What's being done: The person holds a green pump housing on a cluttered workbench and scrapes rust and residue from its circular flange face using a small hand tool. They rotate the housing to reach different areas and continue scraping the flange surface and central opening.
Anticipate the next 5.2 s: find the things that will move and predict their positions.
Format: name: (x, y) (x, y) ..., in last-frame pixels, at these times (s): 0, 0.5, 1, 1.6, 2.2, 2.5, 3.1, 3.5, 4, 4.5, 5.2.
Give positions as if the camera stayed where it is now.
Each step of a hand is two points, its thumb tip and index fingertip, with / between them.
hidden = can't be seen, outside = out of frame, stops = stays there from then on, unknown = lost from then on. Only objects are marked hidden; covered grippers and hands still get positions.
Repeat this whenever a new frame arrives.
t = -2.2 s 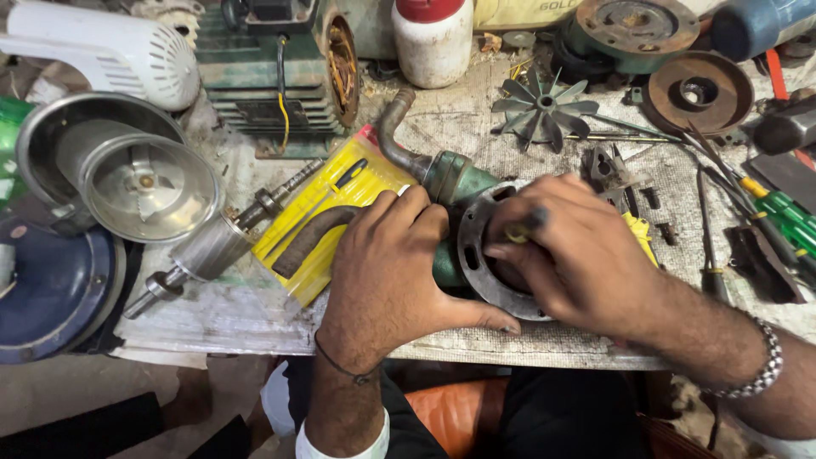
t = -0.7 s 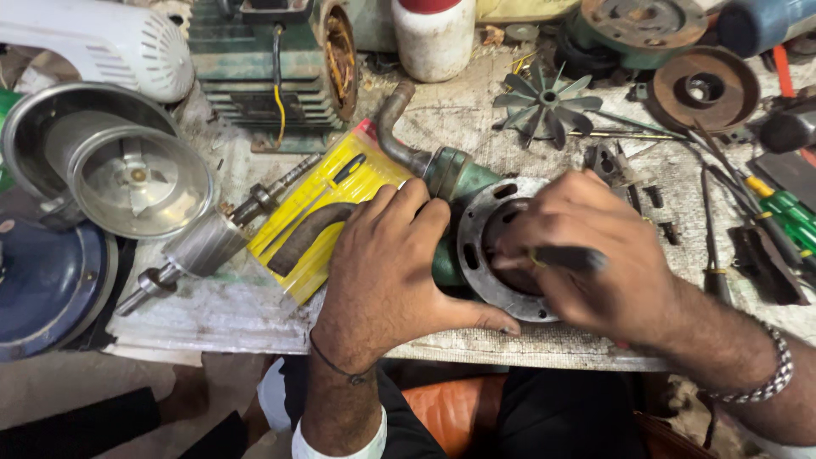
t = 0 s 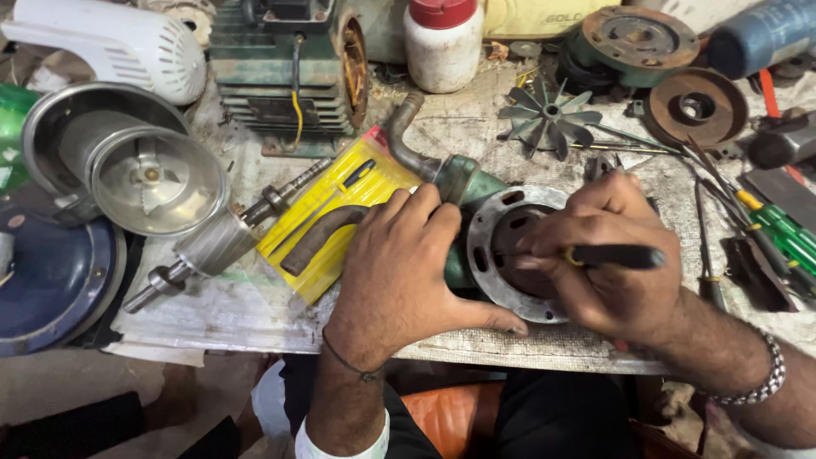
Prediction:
metal file with black and yellow handle: (574, 255) (610, 255) (734, 142) (693, 325) (637, 320) (615, 355) (612, 332) (595, 357) (591, 346) (600, 343) (618, 349)
left hand: (519, 337)/(444, 235) (515, 336)/(441, 233) (507, 341)/(433, 239) (507, 339)/(435, 238) (506, 345)/(433, 242) (506, 344)/(432, 242) (508, 346)/(432, 244) (509, 346)/(434, 242) (507, 349)/(430, 243) stops
right hand: (519, 253)/(530, 250) (546, 231)/(540, 221) (701, 155)/(730, 143) (663, 291)/(658, 284) (612, 289)/(624, 283) (587, 324)/(594, 310) (589, 309)/(592, 290) (564, 331)/(563, 305) (563, 329)/(553, 308) (560, 332)/(550, 306) (576, 325)/(573, 303)

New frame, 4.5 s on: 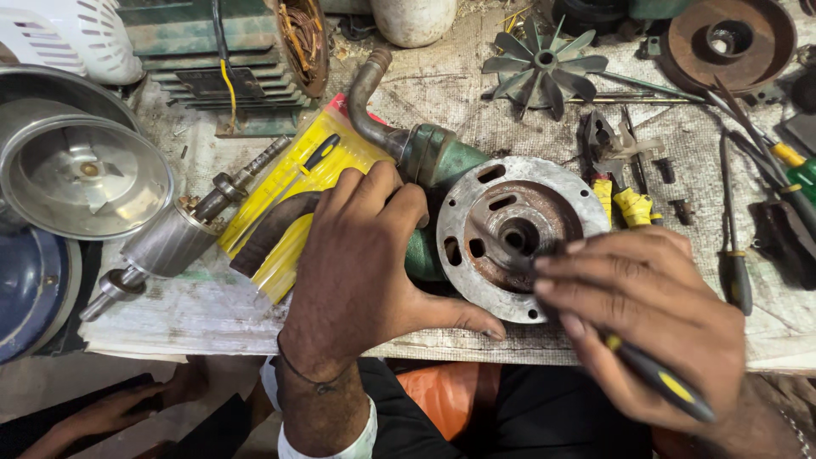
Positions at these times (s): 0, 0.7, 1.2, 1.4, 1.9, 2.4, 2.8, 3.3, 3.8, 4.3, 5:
metal file with black and yellow handle: (599, 331) (619, 340) (594, 368) (587, 381) (587, 382) (579, 394) (584, 402) (613, 359) (611, 343) (608, 365) (617, 350)
left hand: (495, 339)/(408, 229) (493, 339)/(407, 231) (487, 337)/(408, 231) (491, 339)/(409, 229) (511, 327)/(420, 245) (512, 333)/(412, 252) (518, 339)/(413, 258) (516, 321)/(424, 250) (519, 311)/(429, 249) (516, 313)/(428, 241) (524, 306)/(435, 232)
right hand: (555, 318)/(544, 291) (573, 312)/(568, 288) (545, 328)/(544, 304) (550, 338)/(554, 318) (540, 337)/(537, 310) (547, 350)/(545, 329) (550, 358)/(547, 338) (566, 329)/(563, 307) (546, 304)/(539, 283) (565, 311)/(559, 302) (561, 301)/(565, 287)

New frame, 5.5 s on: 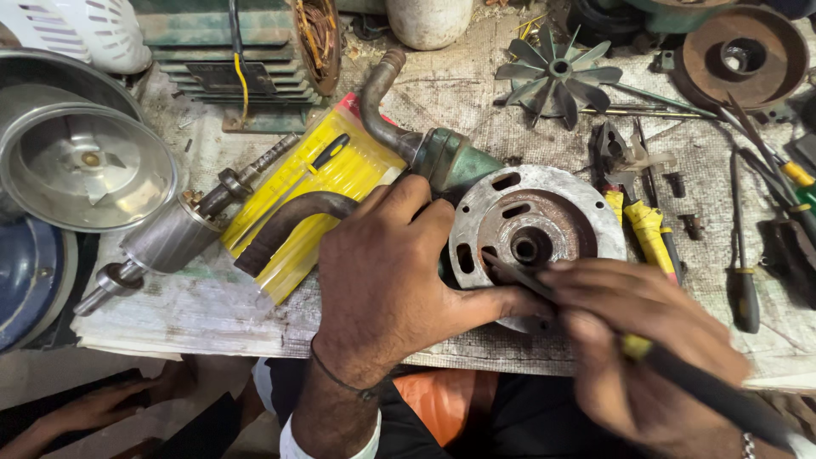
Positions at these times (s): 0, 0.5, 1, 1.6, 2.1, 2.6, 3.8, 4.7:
metal file with black and yellow handle: (625, 342) (615, 329) (580, 228) (571, 267) (581, 234) (557, 235) (543, 198) (511, 231)
left hand: (532, 312)/(444, 235) (531, 331)/(441, 232) (526, 345)/(448, 204) (516, 342)/(435, 230) (519, 341)/(432, 230) (514, 342)/(430, 230) (507, 333)/(424, 236) (504, 334)/(427, 238)
right hand: (577, 306)/(588, 301) (529, 298)/(536, 276) (537, 244)/(535, 228) (526, 242)/(519, 257) (528, 241)/(524, 242) (505, 249)/(513, 240) (500, 246)/(499, 224) (492, 260)/(498, 244)

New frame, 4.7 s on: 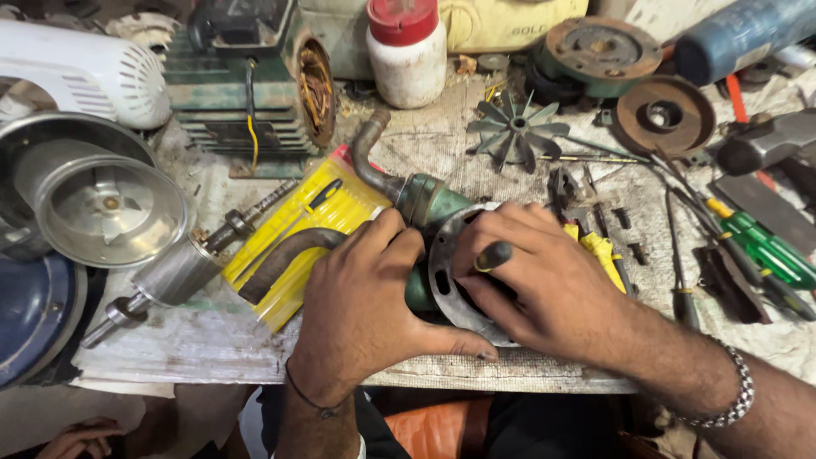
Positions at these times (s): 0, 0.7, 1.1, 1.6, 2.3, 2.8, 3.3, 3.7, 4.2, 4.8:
metal file with black and yellow handle: (486, 261) (493, 251) (499, 249) (522, 256) (489, 284) (506, 270) (513, 252) (508, 247) (521, 274) (498, 248)
left hand: (486, 358)/(413, 271) (486, 351)/(416, 260) (488, 351)/(416, 264) (485, 354)/(412, 265) (486, 351)/(418, 259) (487, 352)/(417, 243) (493, 354)/(417, 256) (494, 354)/(417, 262) (492, 359)/(418, 255) (490, 356)/(413, 260)
right hand: (471, 288)/(474, 272) (477, 282)/(474, 269) (479, 280)/(476, 267) (477, 279)/(476, 266) (469, 297)/(471, 279) (487, 285)/(478, 274) (490, 267)/(488, 262) (494, 272)/(490, 265) (491, 273)/(485, 268) (483, 278)/(482, 269)

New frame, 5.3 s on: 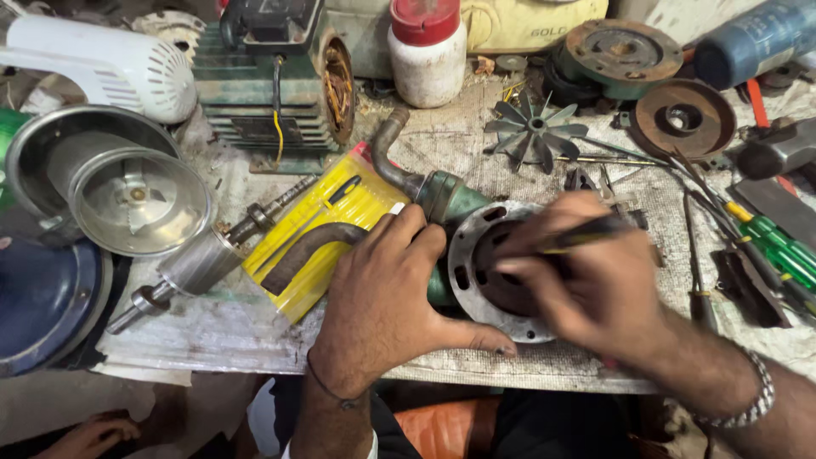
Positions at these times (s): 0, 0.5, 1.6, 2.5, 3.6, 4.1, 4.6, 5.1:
metal file with black and yellow handle: (553, 245) (532, 243) (533, 258) (510, 265) (523, 265) (520, 271) (577, 220) (677, 131)
right hand: (502, 256)/(510, 245) (501, 275)/(498, 263) (498, 281)/(502, 269) (495, 283)/(500, 273) (499, 279)/(507, 278) (507, 281)/(496, 271) (525, 247)/(527, 240) (608, 154)/(621, 143)

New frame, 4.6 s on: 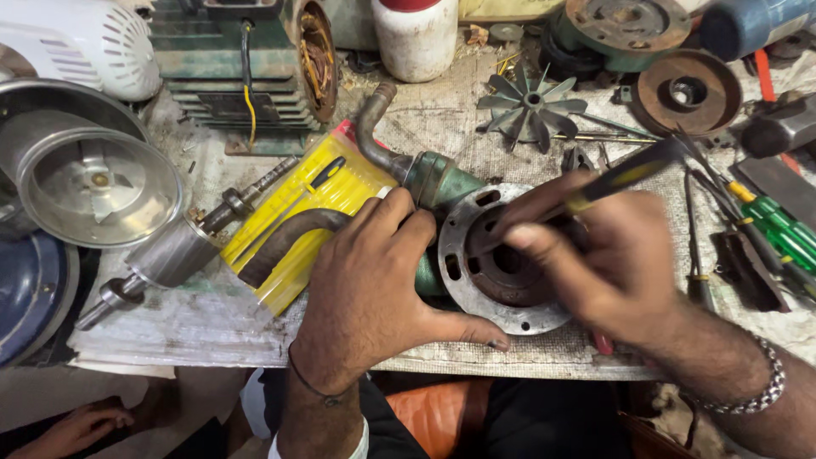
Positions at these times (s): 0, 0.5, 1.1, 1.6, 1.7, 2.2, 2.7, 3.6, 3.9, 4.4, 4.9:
metal file with black and yellow handle: (574, 204) (683, 107) (689, 87) (654, 315) (644, 306) (652, 342) (670, 326) (669, 325) (664, 332) (645, 352) (667, 333)
left hand: (499, 347)/(420, 242) (492, 346)/(415, 247) (493, 344)/(417, 245) (498, 353)/(420, 244) (498, 359)/(419, 248) (499, 364)/(417, 251) (498, 365)/(416, 254) (495, 367)/(413, 256) (497, 367)/(413, 257) (495, 367)/(410, 265) (491, 366)/(409, 261)
right hand: (519, 232)/(521, 225) (607, 133)/(622, 120) (594, 100)/(608, 94) (596, 301)/(608, 298) (582, 288)/(591, 283) (569, 304)/(594, 298) (584, 307)/(601, 304) (581, 309)/(600, 309) (581, 297)/(609, 311) (564, 316)/(586, 310) (583, 313)/(605, 310)

